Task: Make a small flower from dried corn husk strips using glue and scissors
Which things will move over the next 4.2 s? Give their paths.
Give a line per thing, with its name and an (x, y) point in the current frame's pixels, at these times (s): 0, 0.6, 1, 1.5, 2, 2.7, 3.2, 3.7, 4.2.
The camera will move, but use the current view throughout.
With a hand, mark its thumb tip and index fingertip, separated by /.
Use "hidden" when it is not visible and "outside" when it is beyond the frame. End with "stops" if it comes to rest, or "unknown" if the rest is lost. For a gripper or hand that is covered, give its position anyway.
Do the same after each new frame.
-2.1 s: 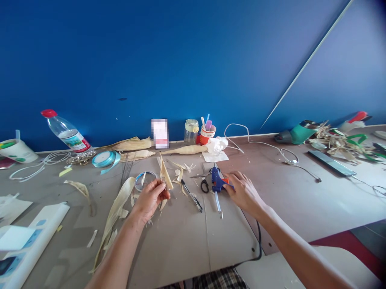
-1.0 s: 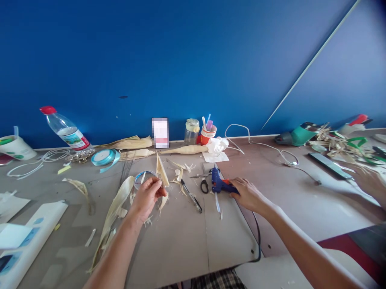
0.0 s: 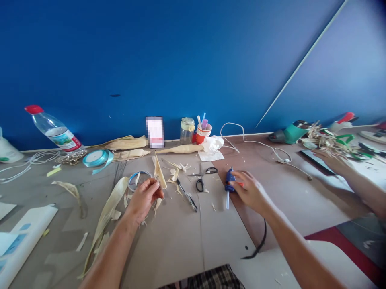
black-handled scissors: (201, 175) (199, 177) (201, 178) (204, 172) (176, 190) (170, 200) stops
right hand: (232, 182)/(230, 174) (201, 185)/(204, 177) (204, 184)/(206, 181) (206, 177)/(202, 172) (171, 196)/(168, 186) (168, 210)/(168, 206) (169, 209)/(170, 206) (169, 208)/(168, 207) (166, 209)/(164, 205)

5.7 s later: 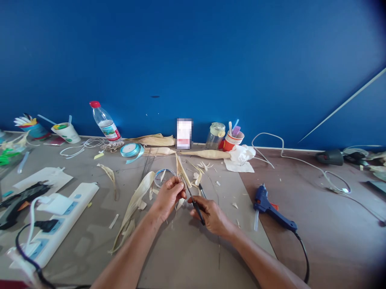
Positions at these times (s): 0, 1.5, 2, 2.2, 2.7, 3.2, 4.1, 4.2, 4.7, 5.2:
black-handled scissors: (194, 201) (193, 205) (212, 204) (220, 179) (198, 202) (193, 202) stops
pointed piece of dried corn husk: (183, 173) (183, 173) (181, 175) (193, 183) (187, 178) (183, 174) stops
left hand: (186, 184)/(182, 186) (182, 180)/(181, 181) (178, 180)/(178, 179) (188, 187)/(189, 185) (182, 181)/(181, 181) (179, 178)/(177, 180) (181, 178)/(177, 180) (181, 178)/(177, 179) (180, 178)/(176, 180) (183, 180)/(179, 182)
right hand: (190, 210)/(189, 207) (197, 214)/(184, 210) (227, 213)/(199, 206) (215, 188)/(212, 176) (196, 211)/(188, 203) (192, 209)/(187, 208) (196, 213)/(187, 210) (196, 213)/(188, 210) (194, 212)/(188, 210) (191, 211)/(187, 207)

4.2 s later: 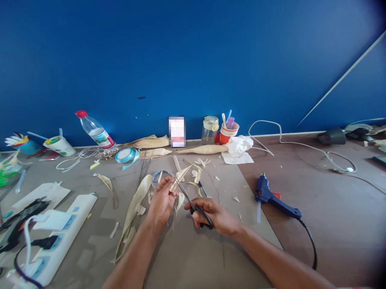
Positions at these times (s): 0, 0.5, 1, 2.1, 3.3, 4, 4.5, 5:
pointed piece of dried corn husk: (179, 177) (176, 174) (179, 175) (179, 175) (182, 179) (187, 182) stops
left hand: (175, 179)/(173, 181) (175, 179)/(172, 181) (178, 181)/(175, 183) (178, 180)/(180, 184) (181, 183)/(181, 186) (186, 188)/(185, 192) stops
right hand: (192, 215)/(186, 212) (191, 214)/(186, 211) (188, 213)/(185, 208) (192, 213)/(187, 207) (193, 213)/(188, 206) (195, 210)/(191, 204) (193, 210)/(191, 207) (194, 209)/(191, 208)

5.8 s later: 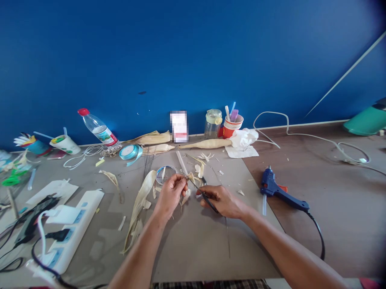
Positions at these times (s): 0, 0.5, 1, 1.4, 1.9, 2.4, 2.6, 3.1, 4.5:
pointed piece of dried corn husk: (189, 177) (189, 176) (187, 178) (188, 177) (187, 183) (183, 181) stops
left hand: (187, 178)/(187, 182) (183, 176)/(181, 176) (183, 175)/(181, 178) (183, 176)/(184, 178) (184, 177)/(183, 178) stops
right hand: (201, 202)/(199, 201) (197, 203)/(197, 201) (212, 180)/(197, 193) (209, 189)/(196, 193) (200, 204)/(198, 203) (198, 206)/(197, 204) (197, 206)/(195, 201) (197, 206)/(194, 201) (198, 204)/(197, 204)

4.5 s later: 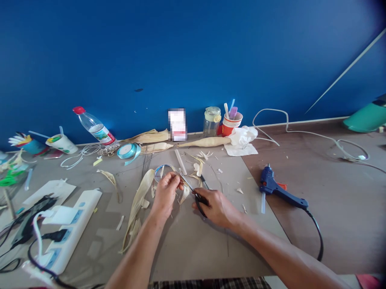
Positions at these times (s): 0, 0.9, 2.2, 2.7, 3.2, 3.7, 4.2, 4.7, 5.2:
black-handled scissors: (194, 193) (193, 194) (204, 186) (211, 176) (209, 177) (208, 177) (199, 193) (194, 193) (194, 193)
pointed piece of dried corn husk: (181, 181) (179, 181) (181, 181) (189, 184) (198, 190) (199, 188) (186, 183) stops
left hand: (181, 176)/(181, 180) (180, 176)/(181, 181) (182, 176)/(182, 178) (188, 180)/(183, 179) (199, 188)/(194, 188) (198, 194)/(201, 192) (184, 177)/(182, 181) (185, 179)/(183, 181) (186, 180)/(183, 183)
right hand: (197, 203)/(195, 203) (197, 203)/(197, 205) (198, 191)/(195, 184) (201, 188)/(203, 174) (201, 188)/(204, 175) (202, 188)/(206, 175) (195, 202)/(194, 189) (195, 205)/(191, 192) (196, 204)/(191, 194)

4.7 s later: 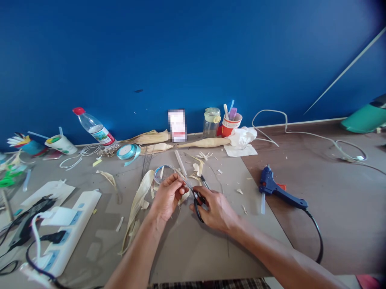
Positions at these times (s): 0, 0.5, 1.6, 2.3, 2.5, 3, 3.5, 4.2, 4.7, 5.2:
black-handled scissors: (194, 193) (194, 193) (193, 194) (195, 194) (194, 194) (193, 193) (193, 194) (194, 193) (218, 167) (196, 186)
right hand: (195, 205)/(191, 193) (196, 204)/(191, 195) (194, 204)/(191, 198) (194, 205)/(192, 196) (194, 206)/(192, 197) (194, 205)/(191, 199) (194, 205)/(191, 199) (194, 201)/(191, 197) (216, 180)/(220, 166) (196, 200)/(193, 190)

